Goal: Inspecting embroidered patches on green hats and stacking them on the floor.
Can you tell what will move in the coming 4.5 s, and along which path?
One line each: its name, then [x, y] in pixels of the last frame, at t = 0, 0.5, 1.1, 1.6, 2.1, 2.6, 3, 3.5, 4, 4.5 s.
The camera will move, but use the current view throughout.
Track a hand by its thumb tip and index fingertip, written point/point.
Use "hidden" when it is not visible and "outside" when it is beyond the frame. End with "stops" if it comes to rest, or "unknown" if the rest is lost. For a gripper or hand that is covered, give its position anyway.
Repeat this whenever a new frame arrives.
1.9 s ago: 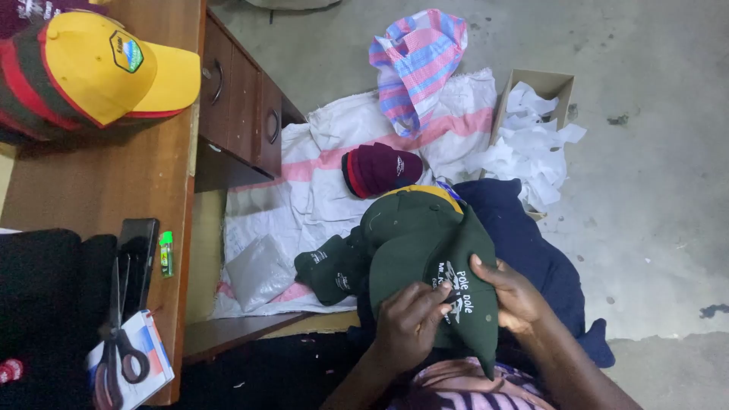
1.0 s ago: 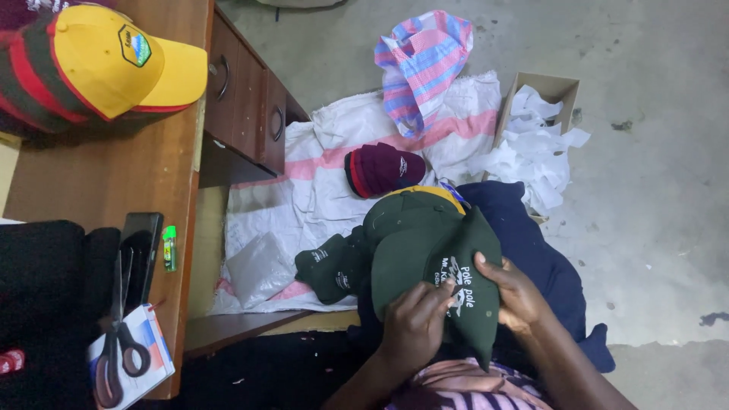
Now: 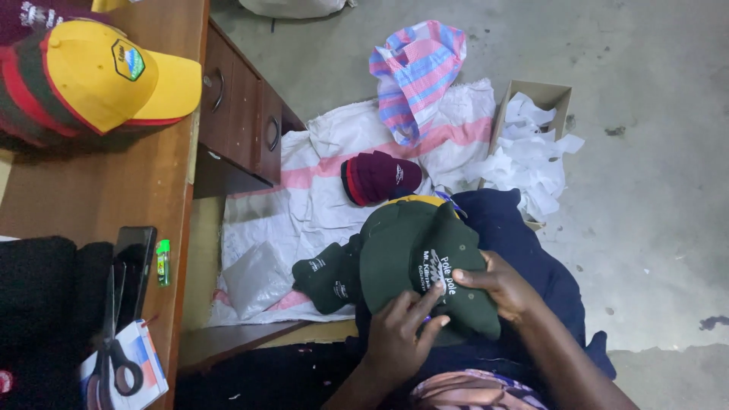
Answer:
left hand: [443, 320]/[441, 284] [447, 314]/[442, 281] [447, 311]/[442, 279] [445, 312]/[443, 282] [445, 312]/[442, 282] [447, 312]/[445, 284] stops

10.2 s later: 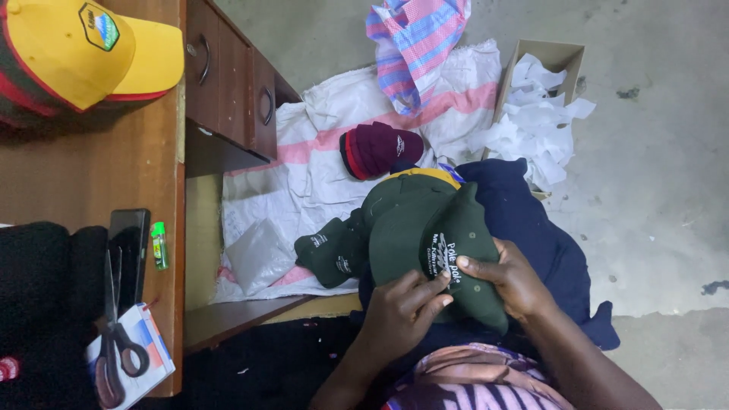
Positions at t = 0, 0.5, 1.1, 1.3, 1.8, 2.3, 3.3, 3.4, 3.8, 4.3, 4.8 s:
left hand: [447, 300]/[448, 278] [444, 298]/[446, 277] [447, 296]/[448, 276] [447, 298]/[450, 275] [447, 298]/[450, 275] [447, 298]/[452, 273] [442, 290]/[439, 264] [444, 291]/[441, 265] [447, 295]/[444, 269] [436, 290]/[436, 264] [440, 291]/[440, 264]
right hand: [464, 263]/[458, 256] [463, 263]/[458, 255] [467, 261]/[458, 252] [468, 260]/[459, 251] [468, 261]/[461, 252] [469, 260]/[458, 252] [465, 275]/[457, 259] stops

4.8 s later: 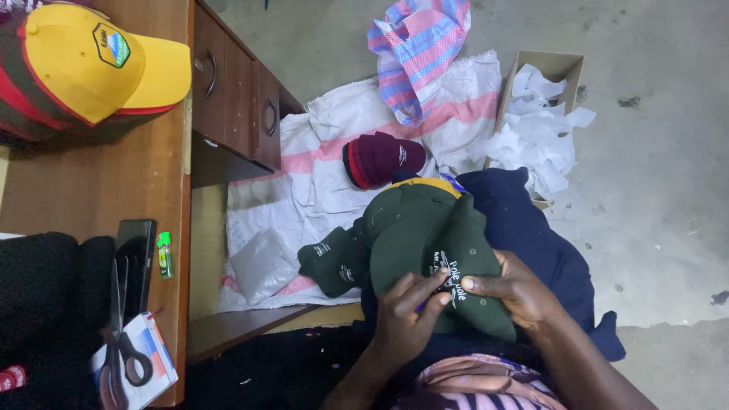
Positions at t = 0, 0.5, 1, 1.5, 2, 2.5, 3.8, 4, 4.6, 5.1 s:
purple thread snips: [424, 304] [422, 303] hidden hidden hidden hidden hidden hidden hidden [409, 278]
left hand: [445, 298]/[445, 271] [445, 297]/[446, 271] [445, 290]/[444, 270] [445, 289]/[445, 271] [443, 287]/[434, 265] [446, 285]/[437, 261] [439, 279]/[430, 260] [439, 279]/[432, 260] [439, 278]/[432, 260] [424, 277]/[418, 252]
right hand: [467, 285]/[460, 271] [468, 284]/[461, 272] [466, 286]/[461, 274] [468, 285]/[463, 273] [487, 267]/[469, 253] [489, 259]/[469, 251] [483, 259]/[464, 251] [482, 260]/[463, 252] [486, 260]/[467, 249] [487, 255]/[467, 247]

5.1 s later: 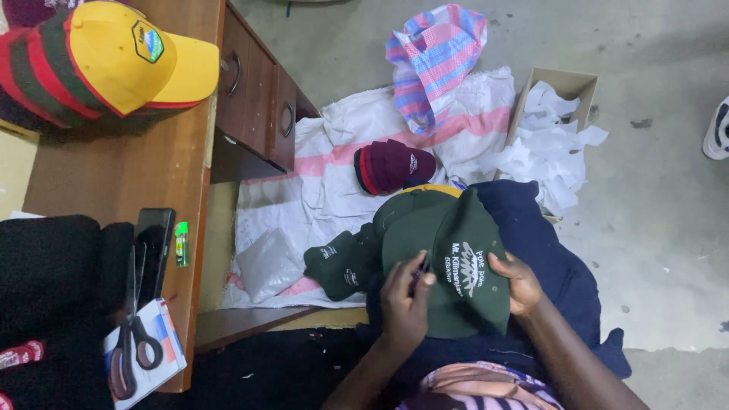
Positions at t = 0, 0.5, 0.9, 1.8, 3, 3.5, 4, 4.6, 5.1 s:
green embroidered cap: [449, 262] [455, 272] [465, 271] [446, 294] [460, 234] [456, 234] [457, 235] [454, 242] [453, 243]
purple thread snips: [419, 273] hidden hidden [178, 292] stops
green lighter: [182, 244] [182, 244] [182, 244] [196, 236] [452, 286] [453, 281] [448, 279] [442, 278] [441, 280]
left hand: [430, 278]/[425, 253] [414, 271]/[406, 233] [237, 269]/[213, 250] [201, 249]/[198, 241] [449, 275]/[458, 291] [444, 269]/[451, 288] [443, 266]/[450, 285] [436, 266]/[442, 285] [434, 267]/[440, 287]
right hand: [492, 260]/[472, 251] [478, 284]/[466, 268] [501, 295]/[493, 265] [489, 303]/[471, 280] [496, 270]/[497, 243] [493, 273]/[495, 247] [491, 275]/[495, 246] [485, 287]/[487, 262] [483, 291]/[482, 265]

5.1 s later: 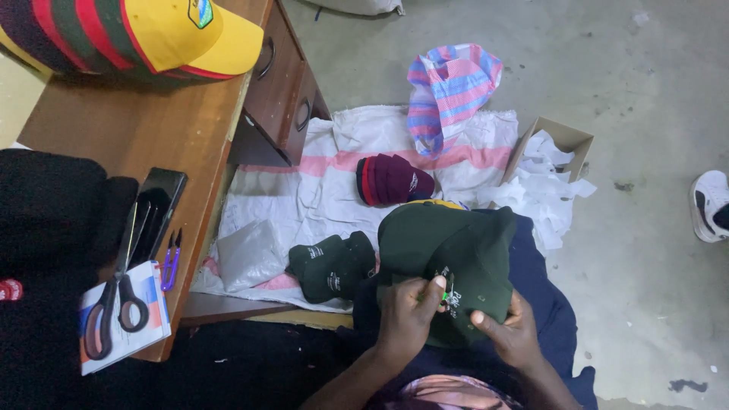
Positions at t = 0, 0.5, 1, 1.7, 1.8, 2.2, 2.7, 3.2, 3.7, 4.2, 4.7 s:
green embroidered cap: [450, 266] [449, 268] [431, 272] [435, 289] [431, 293] [323, 232] [338, 281] stops
green embroidered cap: [419, 231] [419, 231] [419, 231] [419, 231] [419, 231] [419, 231] [436, 278] [435, 280] [435, 262] [443, 272] [434, 317]
purple thread snips: [172, 261] [172, 261] [172, 261] [172, 261] [172, 261] [172, 261] [172, 261] [192, 257] [211, 254] [375, 266] [380, 269]
green lighter: [444, 298] [443, 297] [429, 276] [357, 252] [341, 259] [254, 255] [228, 210] [182, 218] stops
left hand: [440, 284]/[441, 305] [439, 284]/[434, 306] [443, 282]/[445, 285] [374, 263]/[360, 257] [360, 263]/[352, 260] [275, 253]/[268, 255] [241, 223]/[220, 198] [195, 250]/[156, 248] [220, 295]/[213, 274] [390, 286]/[384, 264] [384, 309]/[390, 279]
right hand: [476, 317]/[478, 292] [475, 319]/[477, 293] [467, 310]/[461, 282] [477, 299]/[466, 274] [485, 296]/[470, 273] [505, 278]/[496, 280] [467, 320]/[467, 332] [451, 370]/[441, 337] [459, 334]/[454, 315] [422, 342]/[425, 320] [462, 367]/[447, 317]

